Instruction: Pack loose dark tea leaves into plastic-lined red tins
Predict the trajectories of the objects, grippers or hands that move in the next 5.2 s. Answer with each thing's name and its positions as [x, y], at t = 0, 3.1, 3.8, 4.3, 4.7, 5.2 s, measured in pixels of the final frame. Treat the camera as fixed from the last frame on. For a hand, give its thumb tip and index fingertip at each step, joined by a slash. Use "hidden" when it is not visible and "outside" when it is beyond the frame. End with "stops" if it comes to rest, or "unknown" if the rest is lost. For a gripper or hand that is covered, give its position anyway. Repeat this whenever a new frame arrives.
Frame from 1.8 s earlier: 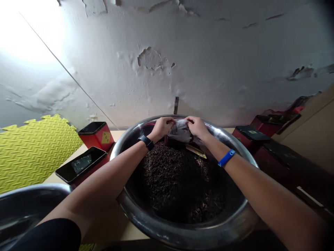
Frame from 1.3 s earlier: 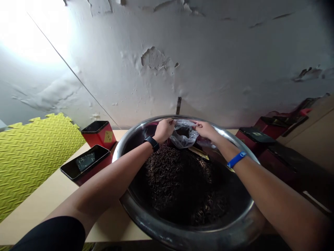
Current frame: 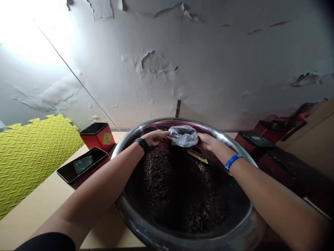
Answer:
red tea tin with liner: [182, 147] [175, 145] [176, 142] [173, 142] [170, 145] [176, 146]
left hand: [173, 135]/[172, 137] [173, 131]/[176, 131] [167, 124]/[170, 123] [175, 127]/[177, 127] [174, 128]/[177, 128] [171, 128]/[175, 126]

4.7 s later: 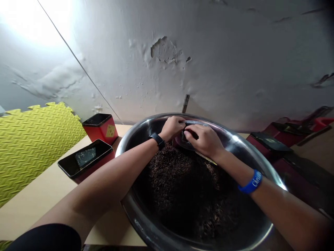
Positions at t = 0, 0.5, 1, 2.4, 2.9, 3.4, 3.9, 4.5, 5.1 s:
red tea tin with liner: [184, 143] [189, 144] [184, 143] [189, 138] [186, 142] [176, 137] [179, 138] [183, 141] [183, 136]
clear plastic liner bag: [187, 135] [193, 135] [187, 136] [194, 133] [188, 135] [174, 126] [179, 128] [187, 131] [185, 128]
left hand: [184, 124]/[187, 124] [181, 124]/[185, 122] [183, 125]/[185, 125] [180, 125]/[184, 123] [182, 126]/[185, 125] [163, 123]/[163, 123] unknown
right hand: [187, 132]/[184, 131] [176, 202]/[160, 188] [184, 140]/[179, 129] [180, 160]/[171, 152] [193, 130]/[188, 132] [197, 140]/[201, 146] [189, 176]/[181, 162] [188, 135]/[183, 126] [167, 170]/[169, 153]

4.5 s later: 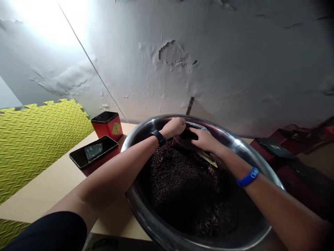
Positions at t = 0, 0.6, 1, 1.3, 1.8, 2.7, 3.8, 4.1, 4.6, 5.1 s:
red tea tin with liner: [186, 142] [186, 138] [187, 139] [188, 140] [190, 140] [190, 144] [187, 143] [190, 144] [192, 146] [193, 146]
clear plastic liner bag: [190, 133] [188, 129] [189, 130] [190, 131] [193, 133] [194, 136] [190, 137] [193, 137] [195, 138] [196, 139]
left hand: [183, 124]/[185, 128] [175, 121]/[177, 123] [176, 122]/[178, 123] [177, 122]/[179, 124] [181, 124]/[181, 127] [183, 126]/[184, 126] [185, 127]/[186, 128] stops
right hand: [191, 136]/[187, 128] [169, 170]/[171, 153] [177, 214]/[160, 186] [177, 190]/[164, 181] [177, 157]/[175, 156] [194, 225]/[165, 186] [189, 134]/[188, 126] [193, 134]/[193, 141] [178, 224]/[156, 190] [172, 189]/[161, 171]

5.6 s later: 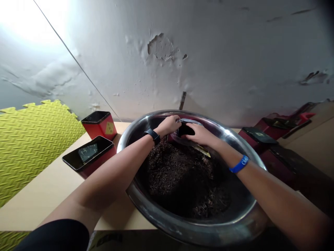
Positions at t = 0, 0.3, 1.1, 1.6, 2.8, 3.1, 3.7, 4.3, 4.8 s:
right hand: [183, 134]/[182, 124] [180, 137]/[176, 136] [174, 190]/[166, 181] [180, 133]/[177, 124] unknown

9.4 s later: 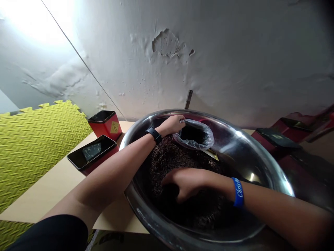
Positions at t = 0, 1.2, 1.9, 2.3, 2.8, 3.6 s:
left hand: [184, 124]/[185, 124] [184, 125]/[186, 125] [184, 125]/[186, 124] [184, 125]/[186, 124] [184, 123]/[186, 124] [179, 118]/[179, 123]
right hand: [179, 202]/[161, 186] [185, 138]/[185, 134] [175, 207]/[160, 181] [177, 201]/[164, 189] [190, 136]/[185, 127] [202, 129]/[190, 124]

